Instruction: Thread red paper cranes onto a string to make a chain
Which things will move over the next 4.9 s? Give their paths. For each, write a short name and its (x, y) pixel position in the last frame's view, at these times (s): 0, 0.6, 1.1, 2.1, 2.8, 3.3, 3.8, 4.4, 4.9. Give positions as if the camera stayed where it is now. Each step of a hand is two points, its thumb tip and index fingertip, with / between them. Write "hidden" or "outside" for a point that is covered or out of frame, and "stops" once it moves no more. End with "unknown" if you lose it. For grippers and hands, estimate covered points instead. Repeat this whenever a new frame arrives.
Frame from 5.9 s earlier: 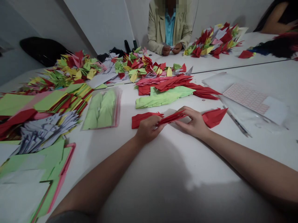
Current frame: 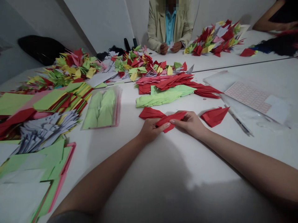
red paper crane: (170, 120) (166, 122) (166, 127) (167, 122) (162, 118) (163, 119) (160, 115) (165, 118) (162, 114)
thin needle with thread: hidden hidden hidden hidden (180, 113) (180, 113) (180, 113) (189, 117) (177, 113)
left hand: (170, 125)/(162, 132) (167, 124)/(170, 118) (170, 127)/(171, 126) (168, 123)/(168, 121) (163, 118)/(163, 112) (165, 121)/(165, 111) (160, 115)/(160, 115) (168, 123)/(166, 110) (165, 120)/(160, 104)
right hand: (172, 122)/(172, 122) (177, 124)/(178, 120) (172, 128)/(168, 126) (175, 118)/(173, 117) (188, 113)/(185, 111) (190, 123)/(188, 123) (208, 113)/(207, 114) (199, 120)/(197, 121) (190, 128)/(188, 128)

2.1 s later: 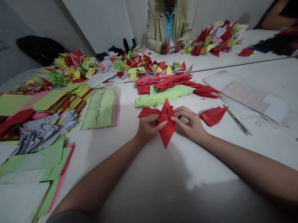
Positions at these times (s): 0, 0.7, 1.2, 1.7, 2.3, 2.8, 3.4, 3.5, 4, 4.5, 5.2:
red paper crane: (166, 122) (162, 117) (162, 118) (160, 115) (164, 118) (161, 114) (161, 113) (161, 113) (165, 121) stops
thin needle with thread: hidden (179, 112) (179, 112) (179, 112) (189, 117) (176, 113) (173, 122) (173, 122) (173, 117) stops
left hand: (167, 123)/(167, 121) (162, 118)/(162, 112) (164, 121)/(164, 111) (159, 114)/(160, 115) (167, 123)/(165, 110) (165, 119)/(159, 104) (161, 121)/(160, 105) (161, 121)/(160, 105) (162, 122)/(168, 115) stops
right hand: (174, 117)/(172, 117) (188, 113)/(184, 111) (190, 123)/(188, 123) (207, 113)/(206, 114) (198, 119)/(196, 120) (189, 127)/(187, 128) (177, 135)/(176, 133) (177, 135)/(176, 133) (176, 124)/(175, 125) (176, 120)/(171, 122) (176, 120)/(173, 123)

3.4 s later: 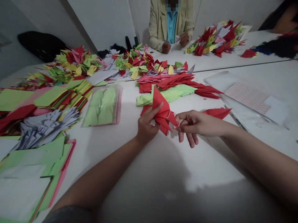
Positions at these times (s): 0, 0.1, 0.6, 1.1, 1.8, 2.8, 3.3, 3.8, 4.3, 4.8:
red paper crane: (162, 112) (163, 112) (166, 120) (166, 120) (167, 121) (164, 120) (166, 121) (162, 116) (165, 113) (166, 119)
thin needle with thread: (175, 121) (175, 121) (174, 116) (174, 115) (173, 115) (169, 119) hidden hidden hidden hidden
left hand: (162, 120)/(162, 104) (162, 120)/(162, 104) (163, 121)/(169, 114) (164, 121)/(169, 114) (164, 122)/(170, 115) (165, 118)/(163, 121) (167, 120)/(164, 120) (162, 117)/(159, 122) (162, 114)/(160, 113) (168, 121)/(169, 119)
right hand: (178, 134)/(177, 132) (178, 134)/(177, 132) (177, 123)/(176, 124) (178, 119)/(172, 121) (177, 119)/(174, 122) (175, 118)/(171, 121) (181, 107)/(180, 109) (186, 109)/(187, 109) (177, 115)/(174, 113) (175, 120)/(173, 119)

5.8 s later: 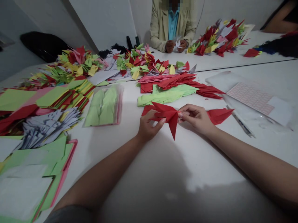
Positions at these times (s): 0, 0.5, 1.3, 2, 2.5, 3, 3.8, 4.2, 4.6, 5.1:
red paper crane: (169, 116) (168, 115) (166, 115) (172, 121) (171, 125) (170, 124) (168, 122) (175, 114) (176, 117) (170, 116)
left hand: (164, 119)/(164, 118) (166, 118)/(165, 119) (168, 120)/(165, 112) (161, 121)/(163, 110) (165, 124)/(165, 125) (161, 120)/(162, 123) (161, 120)/(162, 122) (166, 120)/(164, 122) (164, 116)/(161, 121) (163, 117)/(162, 120)
right hand: (179, 115)/(178, 114) (178, 116)/(177, 116) (175, 119)/(176, 115) (179, 122)/(176, 119) (176, 127)/(173, 124) (179, 126)/(176, 122) (178, 127)/(174, 123) (179, 115)/(178, 114) (177, 115)/(177, 113) (179, 120)/(177, 116)

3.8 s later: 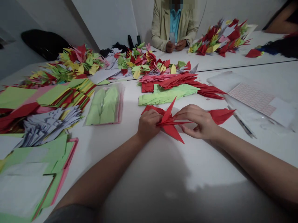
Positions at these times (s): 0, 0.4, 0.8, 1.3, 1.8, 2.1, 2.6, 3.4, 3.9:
red paper crane: (169, 122) (176, 113) (177, 116) (172, 115) (170, 116) (169, 118) (167, 116) (171, 116) (174, 118)
left hand: (162, 119)/(163, 122) (167, 119)/(165, 122) (165, 116)/(163, 121) (164, 117)/(163, 119) (169, 126)/(165, 131) (170, 125)/(165, 130) (165, 120)/(160, 128) (171, 123)/(164, 127) (174, 124)/(167, 126)
right hand: (180, 127)/(175, 123) (181, 115)/(180, 114) (178, 115)/(178, 112) (180, 119)/(179, 116) (176, 125)/(174, 124) (177, 126)/(174, 126) (181, 119)/(181, 120) stops

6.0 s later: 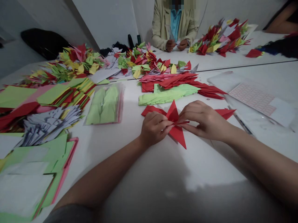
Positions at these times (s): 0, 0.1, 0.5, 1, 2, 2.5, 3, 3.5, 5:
red paper crane: (175, 123) (175, 123) (175, 124) (171, 121) (173, 122) (174, 114) (174, 115) stops
thin needle with thread: hidden hidden hidden (191, 115) hidden hidden hidden hidden (181, 115)
left hand: (172, 124)/(171, 124) (172, 124)/(172, 124) (172, 124)/(172, 124) (169, 122)/(167, 123) (171, 123)/(171, 124) (167, 118)/(165, 115) (167, 118)/(162, 111) (169, 121)/(171, 120) (167, 121)/(166, 115)
right hand: (181, 125)/(179, 124) (182, 125)/(181, 125) (187, 125)/(187, 125) (201, 123)/(201, 120) (193, 123)/(192, 124) (193, 109)/(188, 107) (189, 115)/(186, 114) (183, 120)/(182, 120) (185, 118)/(184, 117)

